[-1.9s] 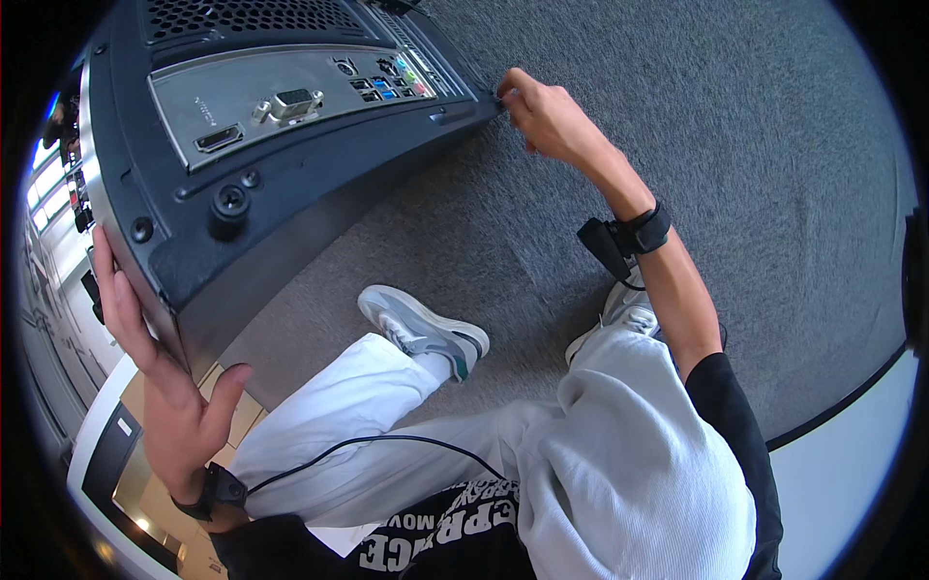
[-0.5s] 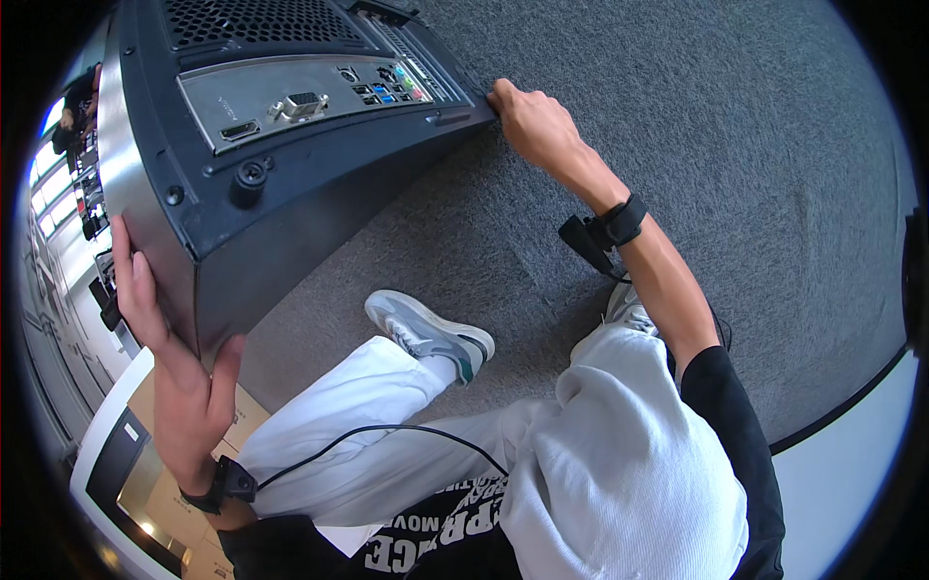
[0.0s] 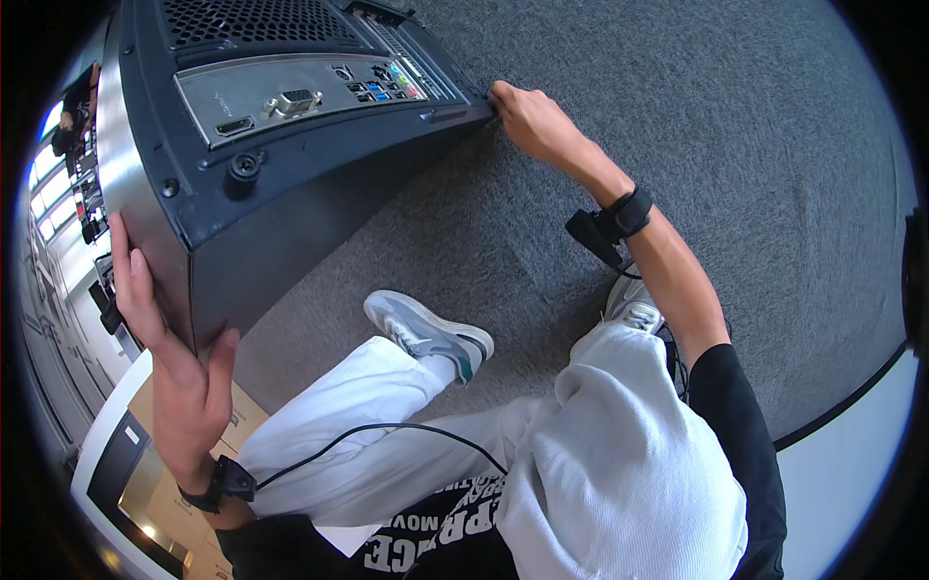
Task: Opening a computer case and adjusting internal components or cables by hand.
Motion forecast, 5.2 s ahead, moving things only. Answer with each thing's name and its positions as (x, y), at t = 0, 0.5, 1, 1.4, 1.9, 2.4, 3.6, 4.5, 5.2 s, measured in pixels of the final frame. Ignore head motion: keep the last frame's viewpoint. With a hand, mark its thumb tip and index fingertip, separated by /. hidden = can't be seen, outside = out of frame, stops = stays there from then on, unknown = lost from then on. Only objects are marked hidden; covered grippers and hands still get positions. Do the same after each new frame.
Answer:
black computer tower case: (273, 149) (273, 149) (273, 149) (273, 149) (273, 149) (273, 149) (248, 157) (245, 166) (250, 180)
left hand: (204, 325)/(140, 240) (194, 324)/(136, 246) (196, 328)/(137, 246) (195, 323)/(134, 242) (204, 326)/(138, 248) (197, 322)/(142, 242) (195, 332)/(127, 250) (234, 323)/(157, 236) (143, 342)/(96, 283)
right hand: (500, 98)/(500, 99) (494, 91)/(502, 94) (496, 93)/(504, 97) (496, 92)/(507, 98) (497, 96)/(498, 104) (501, 101)/(504, 100) (490, 98)/(497, 102) (429, 157)/(452, 113) (450, 131)/(454, 94)

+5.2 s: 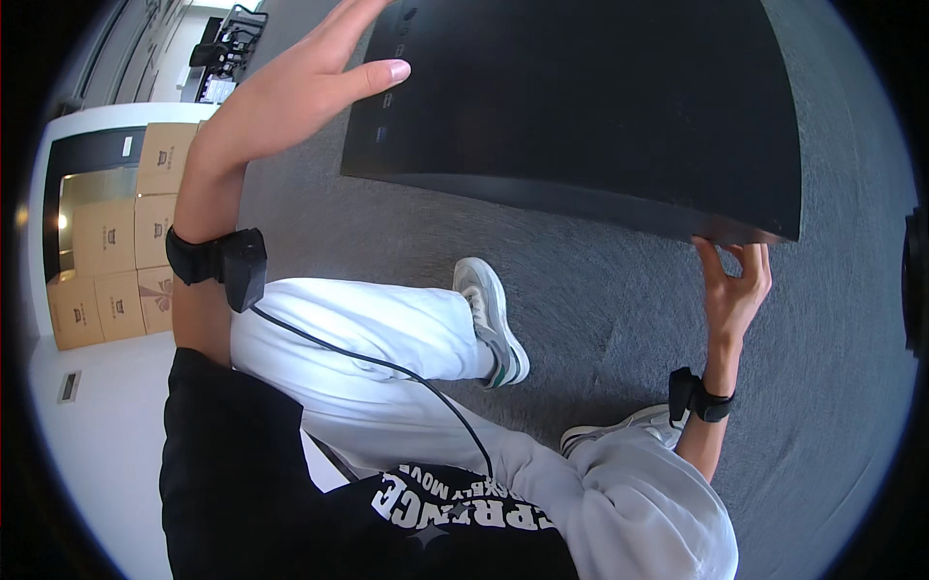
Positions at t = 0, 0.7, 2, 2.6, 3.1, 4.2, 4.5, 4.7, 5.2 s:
black computer tower case: (573, 109) (590, 109) (571, 99) (568, 109) (574, 111) (562, 94) (570, 89) (580, 95) (587, 110)
left hand: (396, 72)/outside (435, 159)/(440, 45) (414, 17)/(414, 7) (404, 16)/(401, 9) (405, 12)/(401, 6) (432, 14)/(419, 2) (435, 19)/(418, 6) (442, 12)/(421, 3) (434, 27)/(407, 15)
right hand: (694, 234)/(717, 220) (703, 228)/(722, 210) (750, 228)/(743, 191) (723, 89)/(701, 87) (715, 83)/(705, 94) (736, 125)/(726, 95) (790, 174)/(738, 120) (824, 251)/(783, 130) (714, 266)/(716, 217)

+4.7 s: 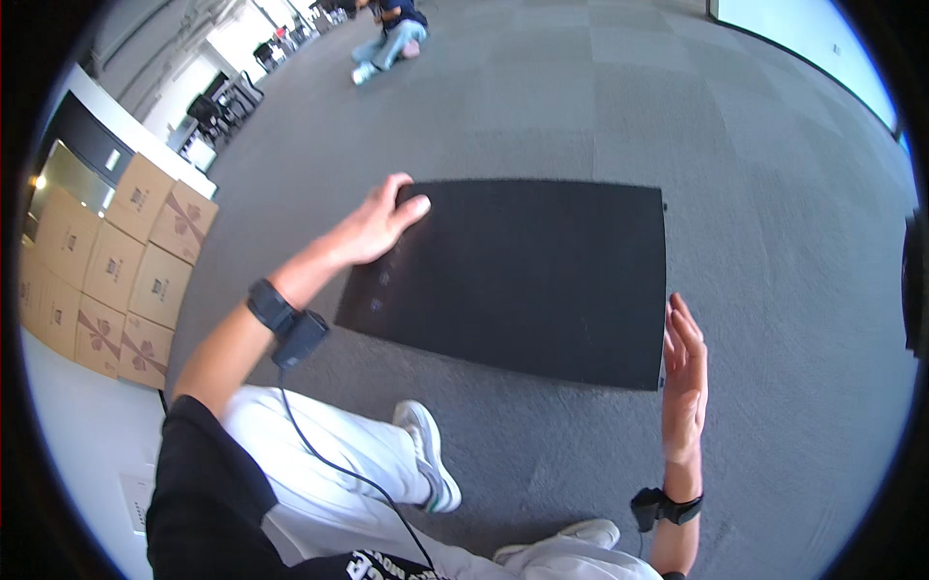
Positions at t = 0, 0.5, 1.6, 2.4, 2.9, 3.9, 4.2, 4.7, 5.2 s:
black computer tower case: (515, 278) (505, 292) (531, 334) (501, 308) (495, 308) (529, 299) (500, 295) (477, 356) (488, 367)
left hand: (422, 199)/(405, 177) (414, 213)/(393, 189) (456, 278)/(465, 240) (427, 245)/(430, 227) (426, 236)/(434, 220) (449, 244)/(463, 229) (403, 246)/(418, 233) (364, 239)/(388, 232) (370, 251)/(395, 247)
right hand: (688, 393)/(668, 308) (601, 417)/(601, 388) (648, 443)/(635, 440) (584, 438)/(561, 410) (586, 447)/(563, 401) (648, 328)/(699, 323) (552, 334)/(627, 305) (590, 413)/(579, 415) (577, 437)/(569, 464)

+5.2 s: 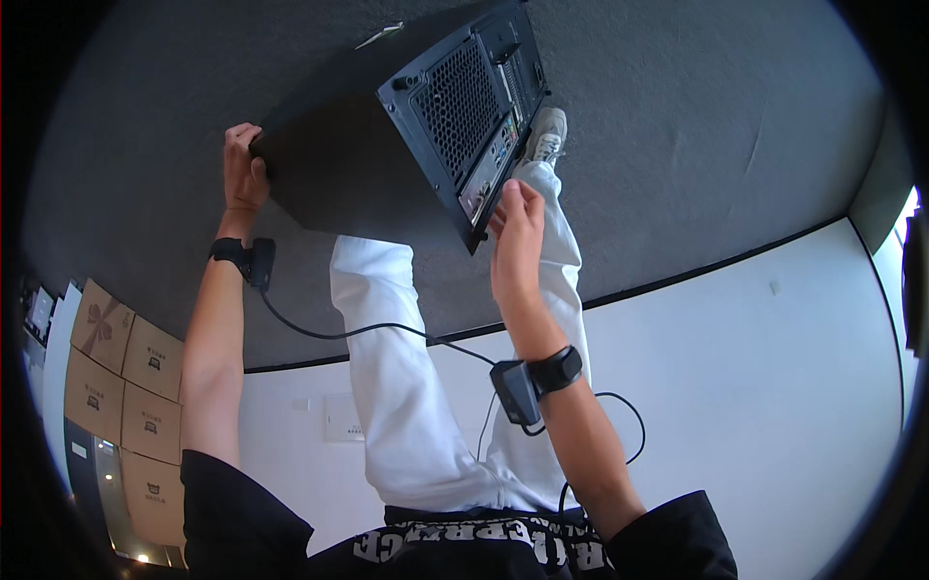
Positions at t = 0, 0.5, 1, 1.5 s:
black computer tower case: (406, 130) (408, 132) (403, 138) (402, 150)
left hand: (258, 157)/(256, 122) (258, 160)/(257, 125) (247, 163)/(233, 153) (233, 171)/(250, 163)
right hand: (509, 176)/(508, 173) (569, 65)/(574, 78) (528, 12)/(529, 23) (546, 30)/(547, 38)

